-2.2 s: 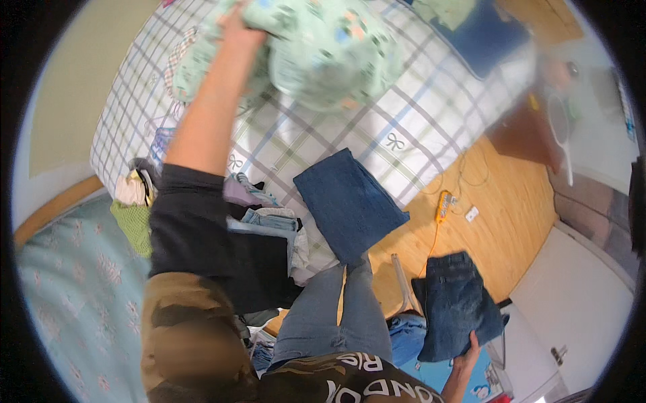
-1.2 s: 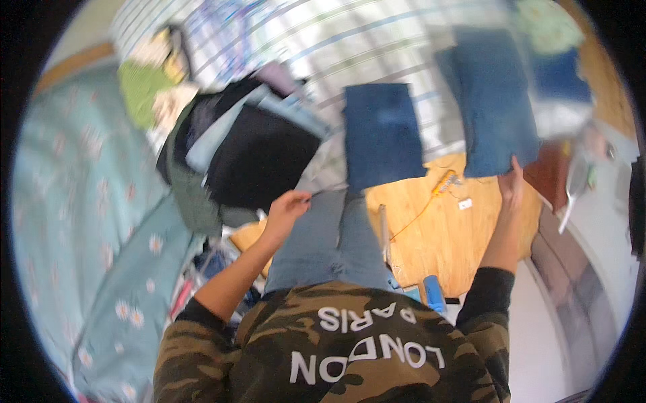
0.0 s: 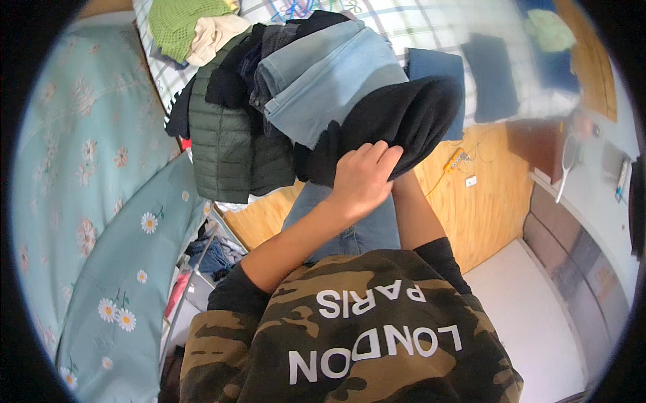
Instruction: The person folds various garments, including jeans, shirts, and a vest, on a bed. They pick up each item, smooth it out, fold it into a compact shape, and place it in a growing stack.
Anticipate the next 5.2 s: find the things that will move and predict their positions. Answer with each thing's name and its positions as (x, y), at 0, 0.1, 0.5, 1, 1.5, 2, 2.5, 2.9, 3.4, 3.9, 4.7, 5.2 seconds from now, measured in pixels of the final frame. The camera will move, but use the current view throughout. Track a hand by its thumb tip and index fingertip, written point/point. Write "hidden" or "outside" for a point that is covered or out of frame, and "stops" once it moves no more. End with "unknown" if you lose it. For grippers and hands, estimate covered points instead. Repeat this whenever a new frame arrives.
thick black folded pants: (396, 121) (407, 129) (424, 189) (479, 251) (498, 178) (494, 78) (494, 79) (494, 79) (494, 79) (494, 79) (494, 79) hidden
light blue folded jeans: (338, 91) (338, 91) (338, 91) (338, 91) (338, 91) (338, 91) (338, 93) (407, 118) (472, 160) (504, 78) (501, 68) (501, 68)
faded gray-blue folded jeans: (298, 55) (298, 55) (298, 55) (298, 55) (298, 55) (298, 55) (298, 55) (298, 55) (298, 55) (298, 55) (328, 76) (374, 95)
left hand: (390, 174)/(399, 151) (410, 188)/(411, 158) (414, 174)/(406, 149) (477, 191)/(482, 223) (495, 152)/(490, 171) (447, 105)/(442, 96) (310, 92)/(292, 79) (396, 173)/(400, 158) (466, 164)/(453, 148) (469, 118)/(452, 96) (294, 74)/(282, 50) (342, 129)/(334, 94)
right hand: (407, 121)/(384, 106) (410, 137)/(388, 118) (470, 206)/(457, 196) (507, 282)/(497, 268) (532, 191)/(531, 186) (491, 99)/(501, 89) (390, 118)/(386, 113) (404, 145)/(397, 120) (504, 163)/(498, 157) (520, 100)/(523, 95) (360, 121)/(359, 116) (373, 128)/(346, 118)

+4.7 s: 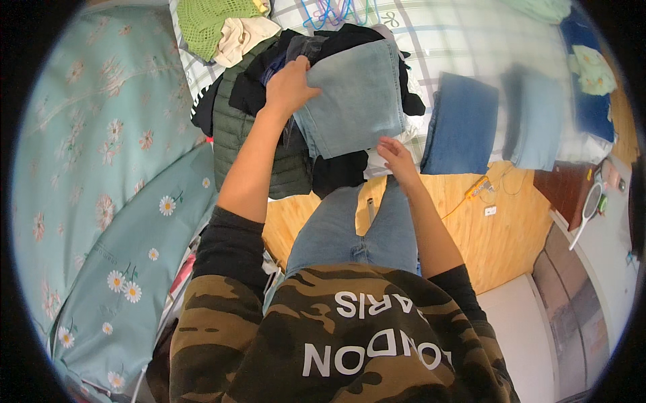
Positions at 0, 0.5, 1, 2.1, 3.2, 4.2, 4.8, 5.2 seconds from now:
faded gray-blue folded jeans: (351, 99) (395, 127) (521, 107) (550, 133) stops
black vest top with white sleeves: (353, 38) (353, 38) (353, 38) (363, 83) (293, 352) (114, 162) (104, 303) (119, 161)
left hand: (317, 93)/(306, 65) (349, 169)/(347, 131) (479, 58)/(473, 39) (325, 70)/(312, 56) (230, 389)/(238, 360) (79, 263)/(95, 215) (79, 333)/(64, 311) (83, 256)/(74, 189)
right hand: (379, 148)/(381, 140) (393, 155)/(367, 140) (539, 176)/(532, 162) (465, 152)/(465, 145) unknown

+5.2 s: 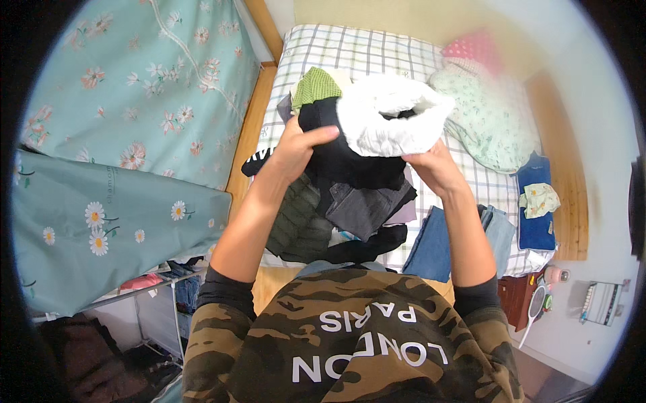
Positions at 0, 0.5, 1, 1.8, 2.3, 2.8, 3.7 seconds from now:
black vest top with white sleeves: (368, 131) (400, 132) (379, 222) (355, 189) (368, 174) (385, 193) (367, 37)
left hand: (339, 127)/(341, 108) (322, 136)/(348, 135) (331, 229)/(339, 213) (351, 150)/(345, 154) (319, 162)/(326, 156) (287, 139)/(308, 139) unknown
right hand: (405, 151)/(397, 124) (491, 129)/(471, 110) (470, 170)/(454, 161) (374, 189)/(365, 170) (431, 154)/(413, 143) (538, 206)/(508, 178) (546, 61)/(534, 53)

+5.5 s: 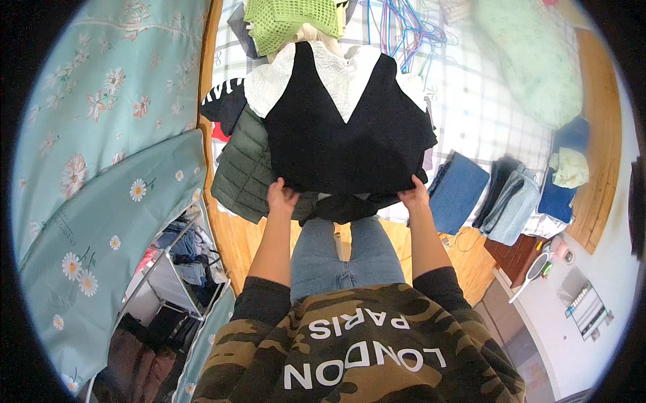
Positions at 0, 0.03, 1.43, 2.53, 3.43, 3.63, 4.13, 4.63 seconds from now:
black vest top with white sleeves: (345, 126) (345, 126) hidden hidden (338, 172) (330, 145) (335, 124) (309, 97)

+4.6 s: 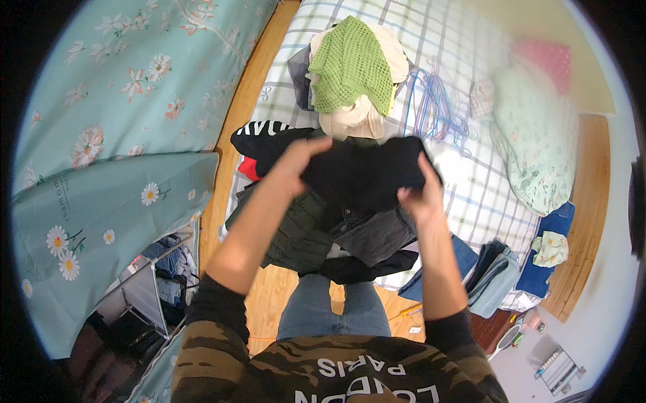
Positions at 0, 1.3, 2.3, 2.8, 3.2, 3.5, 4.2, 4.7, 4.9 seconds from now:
black vest top with white sleeves: (368, 176) (333, 88) (351, 73) stops
dark gray folded jeans: (373, 232) (373, 232) (363, 203) (353, 279) (441, 290) (442, 276) stops
black folded trousers: (419, 204) (419, 204) (419, 204) (419, 204) (419, 204) (419, 204) (383, 214) (409, 212) (411, 222)
left hand: (332, 140)/(337, 144) (377, 103)/(379, 85) (376, 190)/(371, 172) (348, 266)/(346, 242) (472, 266)/(471, 251) (406, 245)/(416, 233) (376, 218)/(375, 217) (467, 181)/(467, 186) (493, 206)/(496, 209)
right hand: (422, 155)/(412, 156) (427, 240)/(431, 238) (407, 191)/(430, 177) (412, 332)/(430, 314) (441, 330)/(440, 327) (408, 302)/(413, 299) (398, 255)/(389, 248) (421, 249)/(415, 240) (410, 255)/(406, 246)

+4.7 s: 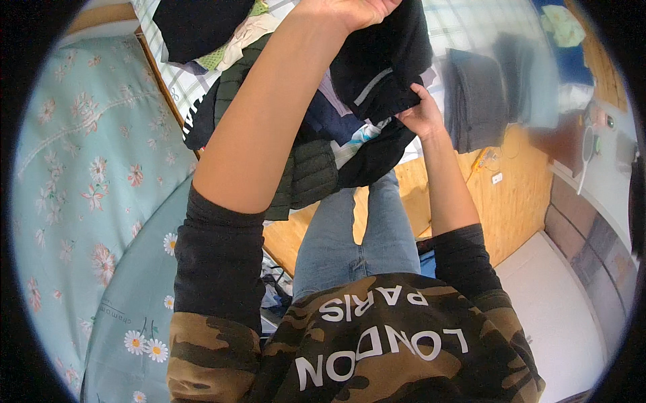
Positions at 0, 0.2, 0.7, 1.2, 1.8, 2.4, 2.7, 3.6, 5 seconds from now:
black folded trousers: (382, 60) (393, 66) (384, 70) (386, 70) (452, 143) (598, 113) (561, 84) (541, 79) hidden
left hand: outside outside (350, 120)/(349, 113) (356, 128)/(344, 102) (350, 80)/(380, 91) (564, 52)/(558, 53) (511, 62)/(498, 56) (335, 101)/(313, 114) (362, 138)/(350, 129)
right hand: (413, 82)/(400, 77) (409, 97)/(397, 91) (404, 113)/(389, 109) (389, 111)/(381, 108) (495, 150)/(489, 130) (577, 161)/(572, 154) (547, 116)/(556, 117) (417, 66)/(422, 55) (521, 190)/(518, 187)

